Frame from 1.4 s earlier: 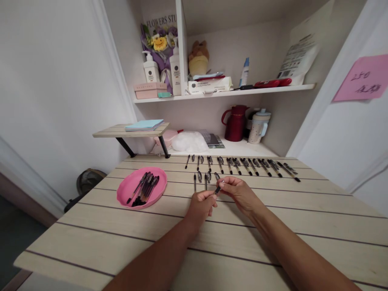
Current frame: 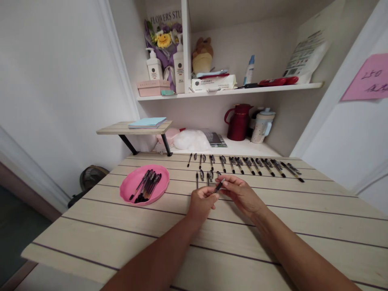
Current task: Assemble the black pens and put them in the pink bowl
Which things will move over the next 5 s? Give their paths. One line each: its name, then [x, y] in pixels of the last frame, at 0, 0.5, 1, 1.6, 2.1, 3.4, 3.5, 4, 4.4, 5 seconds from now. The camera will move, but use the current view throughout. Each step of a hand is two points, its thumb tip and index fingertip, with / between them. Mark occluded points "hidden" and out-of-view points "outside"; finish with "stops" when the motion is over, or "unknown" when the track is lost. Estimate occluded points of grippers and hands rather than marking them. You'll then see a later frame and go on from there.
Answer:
black gel pen: [215, 192] [209, 186] [210, 185] [211, 185] [209, 184] hidden hidden hidden hidden hidden
black gel pen: [208, 180] [208, 180] [208, 180] [208, 180] [208, 180] [206, 181] [206, 181] [190, 193] [193, 195] [203, 199]
left hand: [219, 196]/[219, 192] [214, 190]/[214, 190] [212, 190]/[215, 190] [212, 190]/[215, 188] [211, 190]/[213, 189] [200, 190]/[202, 186] [200, 189]/[201, 185] [195, 182]/[193, 185] [200, 185]/[197, 188] [210, 193]/[208, 194]
right hand: [223, 183]/[221, 180] [223, 169]/[227, 173] [219, 168]/[222, 173] [215, 173]/[216, 171] [213, 176]/[212, 178] [207, 189]/[211, 191] [208, 188]/[210, 191] [210, 182]/[213, 188] [216, 185]/[217, 187] [217, 174]/[216, 175]

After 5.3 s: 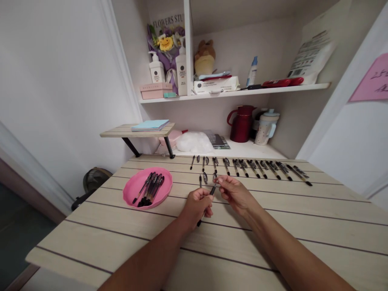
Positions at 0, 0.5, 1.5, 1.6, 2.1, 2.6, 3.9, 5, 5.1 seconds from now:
black gel pen: [207, 203] [208, 202] [209, 199] [208, 198] [209, 198] [209, 198] [205, 193] [207, 196] [207, 196]

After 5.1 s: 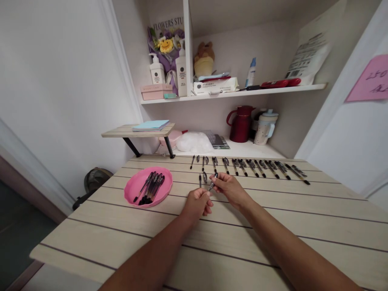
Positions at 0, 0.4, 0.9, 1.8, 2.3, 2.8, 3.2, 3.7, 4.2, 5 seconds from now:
black gel pen: [207, 194] [207, 191] [157, 177] hidden hidden hidden hidden hidden hidden hidden
black gel pen: [200, 182] [200, 182] [200, 182] [201, 184] [194, 191] [208, 205] [216, 203] [217, 203] [216, 199] [215, 196]
clear pen cap with black clip: [214, 179] [215, 178] [168, 166] hidden hidden hidden hidden hidden hidden hidden
left hand: [211, 194]/[212, 197] [209, 193]/[211, 196] [168, 175]/[168, 178] [205, 189]/[199, 183] [197, 189]/[194, 184] [212, 198]/[213, 201] [216, 203]/[218, 206] [217, 204]/[218, 206] [215, 203]/[215, 208] [213, 201]/[215, 205]
right hand: [211, 179]/[212, 180] [211, 179]/[212, 182] [216, 187]/[216, 193] [212, 186]/[215, 189] [206, 182]/[207, 176] [221, 182]/[221, 182] [227, 182]/[228, 180] [225, 184]/[225, 182] [222, 186]/[222, 180] [222, 183]/[219, 184]

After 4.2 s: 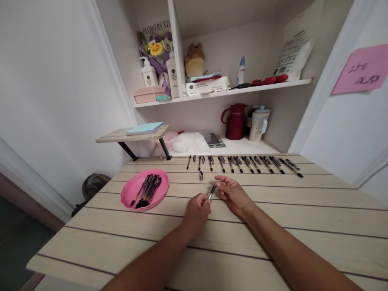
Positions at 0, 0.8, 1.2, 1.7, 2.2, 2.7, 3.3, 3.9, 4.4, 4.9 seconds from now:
black gel pen: [209, 198] [208, 195] [209, 195] [209, 196] [209, 195] [207, 195] [199, 191] [191, 187] [189, 184] [196, 188]
clear pen cap with black clip: [201, 175] [201, 175] [201, 175] [201, 175] [201, 175] [201, 175] [201, 175] hidden hidden [211, 164]
left hand: [210, 202]/[210, 207] [208, 200]/[211, 204] [209, 200]/[212, 203] [209, 201]/[212, 203] [209, 200]/[212, 203] [208, 200]/[211, 202] [203, 196]/[205, 198] [198, 192]/[199, 195] [195, 190]/[195, 194] [201, 193]/[202, 197]
right hand: [216, 184]/[217, 178] [216, 181]/[214, 182] [216, 182]/[217, 185] [216, 181]/[216, 184] [217, 181]/[215, 182] [216, 181]/[213, 181] [207, 179]/[209, 181] [200, 170]/[201, 175] [200, 177]/[200, 176] [214, 162]/[218, 164]

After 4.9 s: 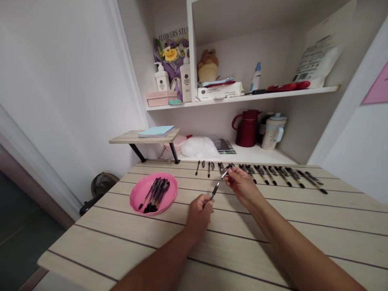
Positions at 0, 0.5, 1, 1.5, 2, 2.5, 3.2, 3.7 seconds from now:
black gel pen: [212, 198] [213, 199] [211, 199] [211, 200] [159, 177] [148, 191] hidden hidden
clear pen cap with black clip: [225, 172] [225, 173] [216, 186] [216, 187] [166, 165] hidden hidden hidden
left hand: [213, 202]/[213, 206] [214, 202]/[214, 207] [212, 204]/[213, 207] [211, 204]/[213, 205] [162, 180]/[163, 183] [149, 193]/[151, 197] [194, 168]/[192, 169] [199, 166]/[196, 166]
right hand: [229, 170]/[232, 172] [225, 173]/[227, 174] [216, 186]/[215, 185] [218, 188]/[218, 192] [229, 203]/[232, 208] stops

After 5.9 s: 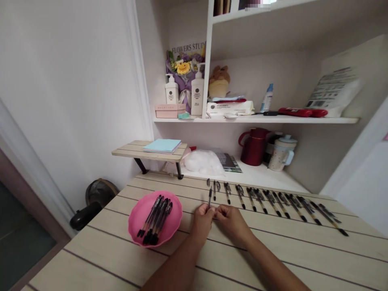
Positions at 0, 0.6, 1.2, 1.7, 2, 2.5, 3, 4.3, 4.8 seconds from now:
black gel pen: hidden [214, 206] [222, 211] stops
right hand: [215, 212]/[220, 221] [223, 209]/[220, 211] [234, 194]/[233, 196] [231, 199]/[231, 199] [229, 199]/[232, 202] [230, 198]/[230, 199] [230, 197]/[232, 202] [230, 199]/[226, 197] [230, 199]/[230, 201]

